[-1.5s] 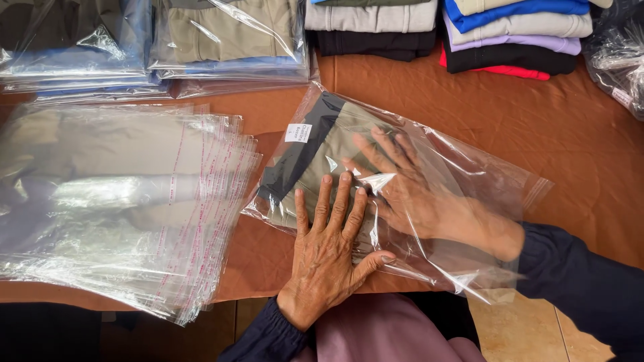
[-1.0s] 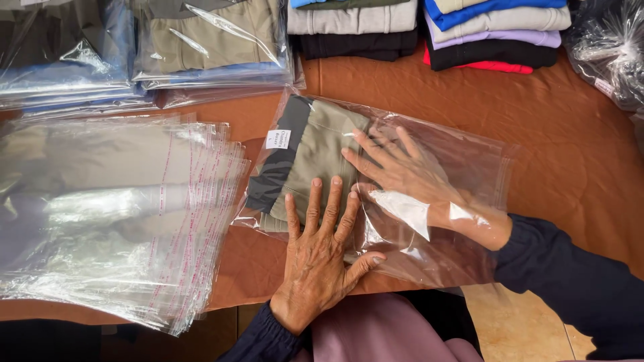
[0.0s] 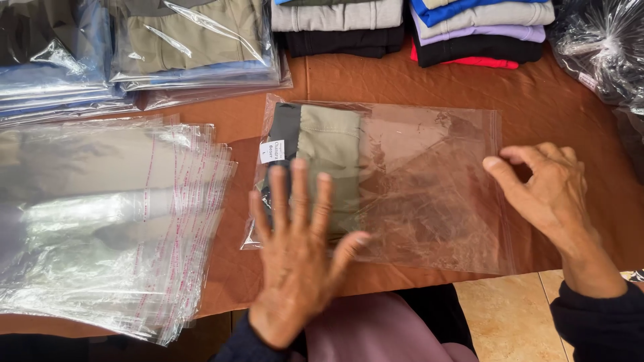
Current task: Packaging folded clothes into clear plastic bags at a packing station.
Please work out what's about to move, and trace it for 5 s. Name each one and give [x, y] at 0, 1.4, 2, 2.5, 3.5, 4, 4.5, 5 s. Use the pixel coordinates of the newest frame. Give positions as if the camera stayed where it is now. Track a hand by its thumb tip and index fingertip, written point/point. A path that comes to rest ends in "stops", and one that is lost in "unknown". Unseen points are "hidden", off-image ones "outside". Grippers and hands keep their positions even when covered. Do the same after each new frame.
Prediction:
clear plastic bag with white label: [380, 186] [434, 191] [433, 189] [431, 182] [424, 159] [419, 137] [397, 185] [392, 192]
folded khaki boxer briefs with dark waistband: [312, 171] [369, 211] [370, 212] [376, 209] [407, 181] [405, 164] [389, 189] [390, 189]
left hand: [370, 240]/[325, 174] [345, 136]/[327, 143] [369, 116]/[354, 127] [367, 111]/[358, 121] [361, 65]/[354, 89] [322, 158]/[296, 175] [306, 203]/[300, 226] [304, 212]/[288, 208]
right hand: [491, 164]/[501, 156] [466, 260]/[462, 261] [458, 247]/[458, 246] [482, 243]/[486, 237] [563, 186]/[559, 181] [528, 229]/[523, 228] [481, 237]/[476, 250] [477, 239]/[489, 253]

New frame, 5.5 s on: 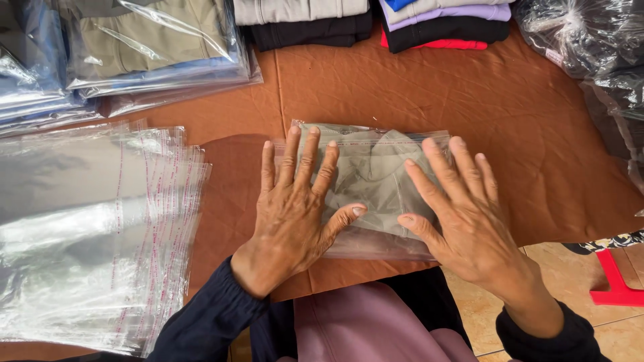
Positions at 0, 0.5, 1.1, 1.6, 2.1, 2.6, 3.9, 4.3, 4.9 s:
clear plastic bag with white label: [366, 191] [374, 182] [375, 182] [373, 180] [370, 181] [372, 179] [370, 187] [376, 176] [373, 170]
left hand: [363, 208]/[336, 143] [355, 195]/[330, 139] [367, 192]/[346, 131] [365, 191]/[343, 132] [364, 190]/[342, 134] [364, 190]/[342, 133] [295, 267]/[283, 198] [295, 232]/[297, 207] [290, 219]/[293, 207]
right hand: [405, 219]/[412, 162] [412, 194]/[424, 146] [403, 203]/[405, 150] [399, 202]/[402, 149] [397, 201]/[398, 150] [396, 202]/[397, 149] [405, 261]/[410, 211] [409, 240]/[415, 191] [421, 227]/[412, 216]

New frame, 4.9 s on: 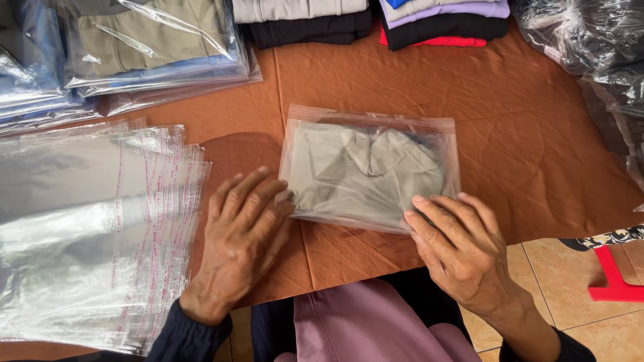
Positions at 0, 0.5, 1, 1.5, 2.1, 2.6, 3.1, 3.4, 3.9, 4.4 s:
clear plastic bag with white label: [368, 169] [305, 173] [357, 169] [377, 176] [362, 175] [364, 175] [374, 173] [373, 173] [371, 166] [360, 171]
folded khaki boxer briefs with dark waistband: [364, 171] [305, 188] [351, 173] [370, 170] [358, 166] [366, 165] [370, 163] [372, 164] [371, 156] [356, 161]
left hand: [286, 217]/[289, 205] [239, 78]/[239, 37] [389, 70]/[410, 35] [417, 153]/[428, 106] [290, 225]/[279, 198] [284, 188]/[291, 171] [289, 177]/[291, 152] [287, 179]/[281, 137] [288, 169]/[266, 134] [277, 175]/[266, 144]
right hand: [416, 225]/[407, 215] [401, 221]/[384, 204] [413, 200]/[402, 191] [452, 233]/[436, 224] [439, 152]/[436, 125] [441, 165]/[444, 146] [406, 88]/[403, 91] [402, 90]/[402, 91] [415, 87]/[410, 87] [395, 97]/[391, 90]

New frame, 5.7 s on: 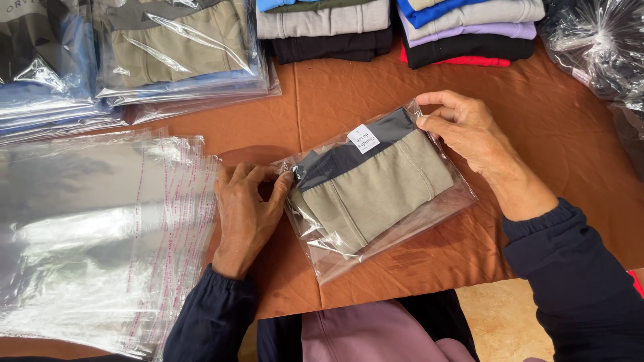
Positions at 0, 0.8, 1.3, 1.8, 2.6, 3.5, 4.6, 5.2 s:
clear plastic bag with white label: [374, 188] [370, 182] [363, 165] [363, 166] [361, 169] [352, 164] [351, 160] [351, 178]
folded khaki boxer briefs with dark waistband: [370, 181] [366, 174] [364, 159] [364, 160] [361, 162] [352, 158] [350, 155] [350, 172]
left hand: [291, 175]/[279, 178] [280, 172]/[264, 133] [288, 136]/[265, 108] [353, 179]/[326, 131] [363, 174]/[329, 120] [376, 186]/[348, 126] [375, 183]/[347, 125] [368, 183]/[336, 120]
right hand: [420, 125]/[416, 100] [423, 120]/[415, 97] [426, 116]/[428, 91] [423, 126]/[419, 98] [399, 129]/[401, 90] [363, 176]/[363, 127] [361, 175]/[361, 127] [359, 182]/[352, 132]

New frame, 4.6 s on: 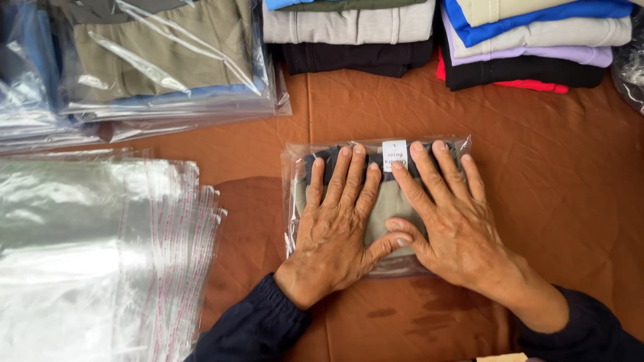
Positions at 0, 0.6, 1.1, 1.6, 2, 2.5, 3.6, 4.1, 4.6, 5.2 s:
clear plastic bag with white label: [380, 207] [381, 236] [386, 219] [384, 214] [387, 222] [392, 229] [393, 230] [388, 228] [384, 219] [384, 214]
folded khaki boxer briefs with dark waistband: [379, 201] [381, 229] [387, 213] [382, 209] [387, 217] [392, 222] [393, 224] [388, 223] [385, 217] [384, 210]
left hand: [408, 240]/[378, 163] [404, 247]/[369, 164] [399, 243]/[363, 162] [396, 239]/[361, 162] [393, 241]/[361, 162] [402, 252]/[366, 170] [397, 247]/[366, 170] [419, 273]/[394, 189] [417, 271]/[388, 183] [419, 266]/[388, 178]
right hand: [390, 226]/[395, 165] [391, 242]/[387, 179] [375, 234]/[368, 177] [370, 231]/[364, 176] [375, 237]/[370, 175] [402, 206]/[407, 147] [414, 194]/[414, 136] [383, 239]/[381, 173] [379, 234]/[379, 173] [379, 229]/[380, 169]

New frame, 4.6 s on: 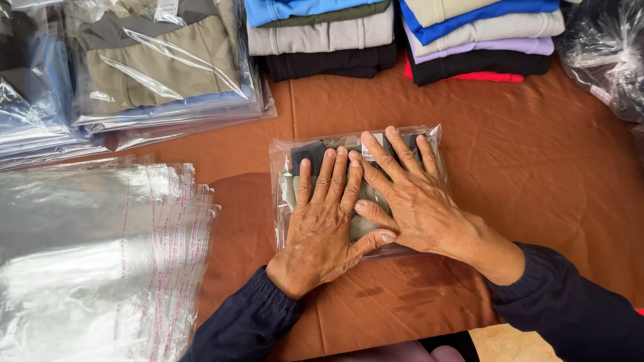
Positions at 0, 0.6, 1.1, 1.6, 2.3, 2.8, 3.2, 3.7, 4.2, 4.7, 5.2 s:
left hand: [393, 238]/[360, 160] [394, 233]/[360, 157] [395, 236]/[366, 158] [291, 156]/[268, 163] [293, 151]/[289, 150] [279, 143]/[266, 126] [276, 146]/[260, 124] [269, 146]/[256, 129] [270, 148]/[260, 134] [266, 143]/[253, 136] [269, 180]/[266, 183]
right hand: [358, 209]/[354, 155] [358, 205]/[355, 152] [376, 191]/[369, 142] [437, 119]/[434, 125] [430, 131]/[431, 141] [435, 123]/[426, 116] [430, 127]/[426, 111] [433, 124]/[424, 109] [439, 130]/[432, 110] [438, 123]/[434, 109] [439, 138]/[433, 140]

